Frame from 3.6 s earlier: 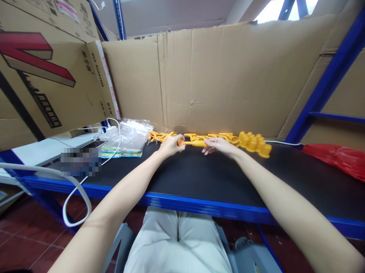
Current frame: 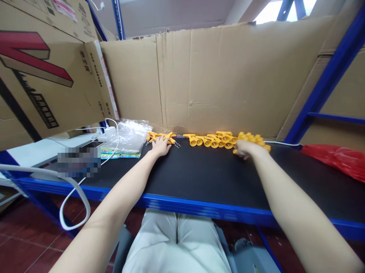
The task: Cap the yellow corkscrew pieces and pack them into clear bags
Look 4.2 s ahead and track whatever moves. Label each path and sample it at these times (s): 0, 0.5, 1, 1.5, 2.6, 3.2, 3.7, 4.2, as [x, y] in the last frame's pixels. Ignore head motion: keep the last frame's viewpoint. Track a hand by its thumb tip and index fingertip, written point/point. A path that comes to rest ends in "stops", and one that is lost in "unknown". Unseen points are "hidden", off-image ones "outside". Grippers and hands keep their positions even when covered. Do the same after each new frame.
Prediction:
yellow corkscrew cap: [237, 151] [213, 150] [213, 148] [207, 147] [201, 144] [197, 145] stops
yellow T-handle corkscrew: hidden hidden [163, 143] [171, 142] [186, 144] [181, 145] stops
left hand: [171, 145]/[170, 139] [166, 142]/[168, 142] [162, 146]/[169, 145] [172, 144]/[173, 141] [186, 148]/[187, 146] [181, 148]/[181, 143] stops
right hand: [227, 147]/[230, 146] [210, 151]/[215, 150] [211, 153]/[213, 150] [209, 151]/[207, 148] [203, 147]/[199, 142] [198, 148]/[197, 148] [199, 148]/[198, 141] [200, 147]/[199, 141]

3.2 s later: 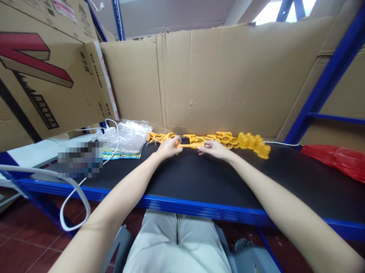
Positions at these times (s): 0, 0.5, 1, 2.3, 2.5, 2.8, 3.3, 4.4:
yellow corkscrew cap: [197, 146] [196, 144] [196, 145] [198, 144] [199, 144] [196, 144] [196, 144] [225, 134]
yellow T-handle corkscrew: [181, 146] [181, 145] [182, 145] [184, 145] [184, 145] [183, 145] [183, 144] [219, 128]
right hand: [198, 148]/[197, 148] [199, 148]/[198, 142] [200, 147]/[199, 142] [202, 139]/[203, 149] [203, 137]/[203, 150] [201, 145]/[199, 143] [200, 144]/[199, 146] [224, 137]/[224, 130]

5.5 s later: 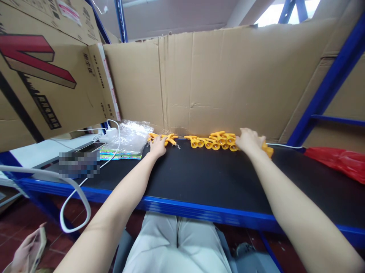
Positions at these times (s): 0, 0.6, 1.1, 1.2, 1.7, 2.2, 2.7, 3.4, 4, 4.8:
yellow corkscrew cap: hidden [259, 151] [240, 152] [235, 152] [217, 153] [212, 153] [207, 152] [202, 153] [199, 150] [197, 145]
yellow T-handle corkscrew: hidden hidden hidden hidden [159, 137] [166, 136] [179, 149] [178, 153] [184, 149] [183, 145]
left hand: [163, 145]/[166, 138] [163, 147]/[165, 144] [161, 146]/[164, 144] [161, 144]/[163, 142] [158, 134]/[160, 133] [170, 131]/[169, 136] [183, 151]/[183, 151] [177, 156]/[175, 151] [181, 151]/[182, 147] [184, 148]/[182, 143]
right hand: [238, 136]/[240, 130] [257, 145]/[260, 141] unknown

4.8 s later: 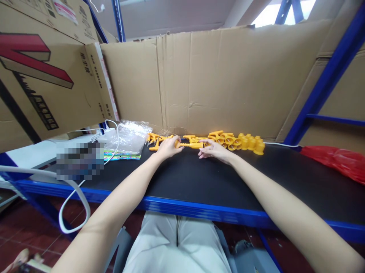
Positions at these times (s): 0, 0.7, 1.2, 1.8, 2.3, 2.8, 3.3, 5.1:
yellow corkscrew cap: [196, 145] [196, 145] [196, 144] [197, 144] [197, 144] [197, 143] [224, 127] hidden
yellow T-handle corkscrew: [182, 145] [182, 145] [182, 144] [182, 144] [183, 144] [184, 143] [212, 122] hidden
left hand: [183, 148]/[181, 142] [185, 148]/[180, 142] [185, 148]/[180, 142] [186, 148]/[180, 142] [187, 148]/[182, 142] [187, 149]/[183, 141] [180, 147]/[181, 136] [162, 144]/[161, 142]
right hand: [200, 149]/[199, 144] [200, 145]/[200, 147] [201, 149]/[200, 142] [199, 149]/[199, 143] [202, 139]/[201, 150] [201, 139]/[201, 144] [219, 127]/[224, 126] [219, 152]/[226, 153]

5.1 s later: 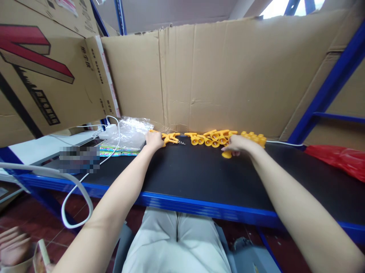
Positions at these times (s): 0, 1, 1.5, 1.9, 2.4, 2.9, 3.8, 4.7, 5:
yellow corkscrew cap: [227, 153] [209, 148] [209, 145] [205, 146] [205, 147] [205, 147] [201, 145] stops
yellow T-handle corkscrew: hidden [159, 142] [181, 142] [185, 145] [187, 146] [185, 144] stops
left hand: [163, 141]/[162, 139] [165, 142]/[161, 139] [178, 144]/[180, 143] [182, 146]/[182, 147] [185, 147]/[184, 148] [181, 147]/[182, 146] [185, 147]/[185, 144] stops
right hand: [220, 150]/[228, 151] [205, 153]/[210, 150] [212, 148]/[209, 145] [208, 150]/[205, 145] [207, 150]/[204, 144] [206, 151]/[203, 145] [202, 149]/[197, 142] [204, 148]/[202, 145] [207, 137]/[205, 153]

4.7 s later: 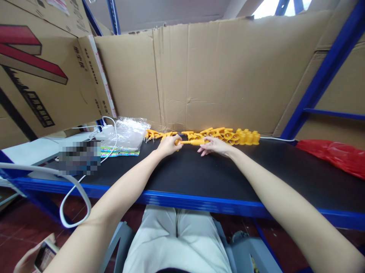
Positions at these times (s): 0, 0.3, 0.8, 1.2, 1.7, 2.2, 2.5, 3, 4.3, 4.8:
yellow corkscrew cap: [198, 142] [198, 143] [197, 142] [195, 141] [195, 140] [195, 140] [194, 140] [194, 137] [204, 136] hidden
yellow T-handle corkscrew: [181, 142] [182, 142] [182, 141] [181, 140] [181, 141] [180, 140] [181, 140] [180, 137] [199, 132] hidden
left hand: [182, 144]/[181, 142] [182, 145]/[182, 142] [181, 144]/[181, 141] [180, 143]/[181, 140] [180, 144]/[181, 140] [180, 143]/[181, 140] [180, 143]/[181, 141] [180, 141]/[181, 132] [167, 140]/[169, 138] [164, 142]/[167, 138]
right hand: [200, 145]/[199, 143] [203, 135]/[201, 151] [201, 136]/[202, 148] [199, 140]/[199, 140] [201, 137]/[201, 146] [200, 142]/[199, 138] [200, 142]/[199, 139] [199, 140]/[200, 136] [205, 139]/[198, 132] [243, 128]/[244, 119]

